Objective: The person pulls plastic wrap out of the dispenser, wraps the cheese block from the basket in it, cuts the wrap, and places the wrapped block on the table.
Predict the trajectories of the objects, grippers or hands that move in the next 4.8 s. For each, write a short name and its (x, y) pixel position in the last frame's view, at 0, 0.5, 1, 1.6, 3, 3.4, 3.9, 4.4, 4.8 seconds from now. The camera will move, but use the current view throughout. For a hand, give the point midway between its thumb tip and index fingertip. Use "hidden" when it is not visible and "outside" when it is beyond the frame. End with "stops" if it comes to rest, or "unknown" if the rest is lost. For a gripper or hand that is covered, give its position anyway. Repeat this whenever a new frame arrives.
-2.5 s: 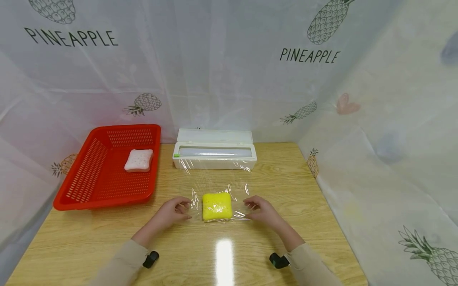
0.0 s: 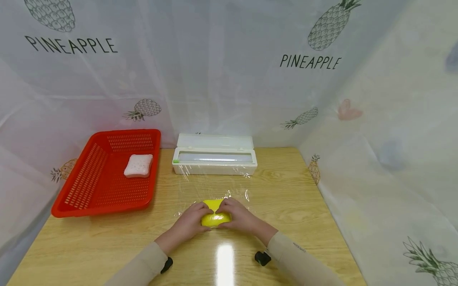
yellow cheese block: (215, 214) (216, 214) (215, 212) (215, 205) (216, 195) (216, 193) (216, 189) stops
clear plastic wrap sheet: (215, 202) (215, 202) (215, 201) (215, 196) (216, 190) (216, 189) (216, 187) stops
left hand: (212, 226) (212, 226) (213, 220) (211, 207) (211, 197) (211, 193) (212, 190) (213, 186) (212, 186)
right hand: (217, 225) (218, 225) (218, 219) (219, 208) (220, 197) (219, 193) (219, 190) (220, 186) (220, 185)

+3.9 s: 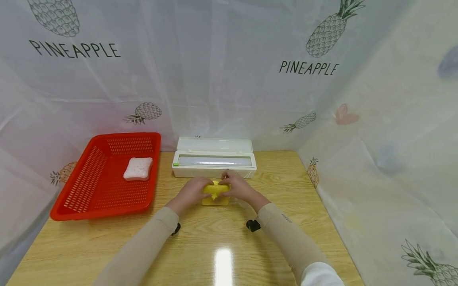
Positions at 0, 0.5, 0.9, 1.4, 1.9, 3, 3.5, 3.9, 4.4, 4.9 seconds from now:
left hand: (211, 193) (213, 189) (212, 189) (201, 185) (185, 194) (184, 192) stops
right hand: (219, 193) (219, 189) (219, 188) (236, 179) (251, 191) (252, 192) (255, 193) (253, 190) stops

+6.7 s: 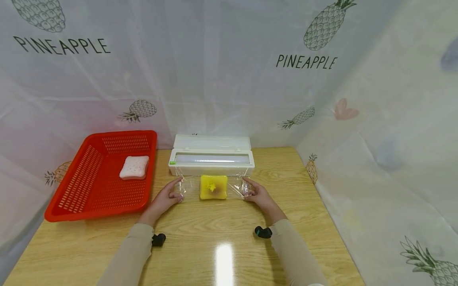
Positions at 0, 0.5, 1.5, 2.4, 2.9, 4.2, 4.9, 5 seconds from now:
green slide cutter: (172, 163) (172, 163) (172, 163) (172, 163) (172, 163) (175, 164) (182, 164) (184, 164)
left hand: (180, 190) (175, 183) (170, 166) stops
right hand: (245, 190) (246, 189) (248, 186) (193, 164) (176, 163) (174, 164) (181, 165) (183, 165)

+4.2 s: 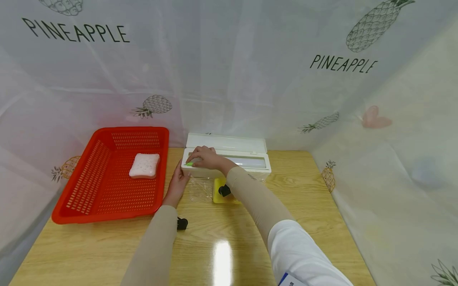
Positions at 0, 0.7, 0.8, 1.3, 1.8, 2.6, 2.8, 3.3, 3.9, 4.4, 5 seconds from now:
green slide cutter: (189, 164) (196, 166) (198, 165) (202, 165) (205, 166) (226, 167) (229, 167) (243, 167) (254, 168) (255, 168) (258, 168)
right hand: (188, 166) (195, 166) (197, 167) (201, 168) (204, 168) (226, 169) (229, 170) (243, 170) (254, 170) stops

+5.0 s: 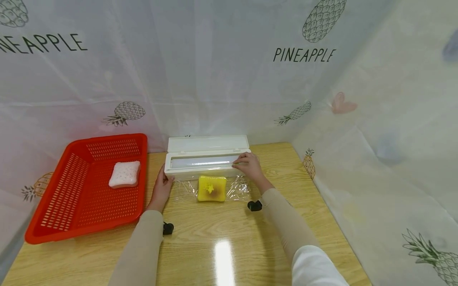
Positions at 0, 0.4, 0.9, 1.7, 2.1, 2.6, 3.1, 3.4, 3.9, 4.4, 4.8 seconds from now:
green slide cutter: (238, 164) (241, 165) (246, 164) (250, 163) stops
left hand: (167, 170) (168, 170) (167, 170) (167, 170) (167, 170) (167, 170) (167, 172) (163, 176) (170, 195) (201, 203) (209, 196)
right hand: (233, 167) (238, 165) (244, 164) (250, 164) (246, 161) (219, 173) (213, 182) (213, 187) (217, 195) stops

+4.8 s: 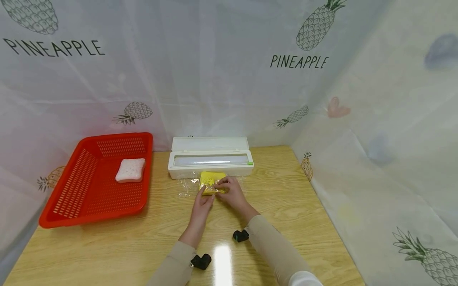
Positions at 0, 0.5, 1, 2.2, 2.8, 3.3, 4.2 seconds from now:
yellow cheese block: (213, 183) (208, 188) (204, 192) (207, 207) (206, 199) stops
clear plastic wrap sheet: (211, 184) (207, 189) (207, 197) (208, 210) (207, 202) stops
left hand: (209, 192) (204, 193) (199, 196) (201, 206) (197, 200) (198, 197) (193, 229)
right hand: (215, 192) (214, 200) (227, 195) (215, 178) (222, 187) (220, 203) (223, 226)

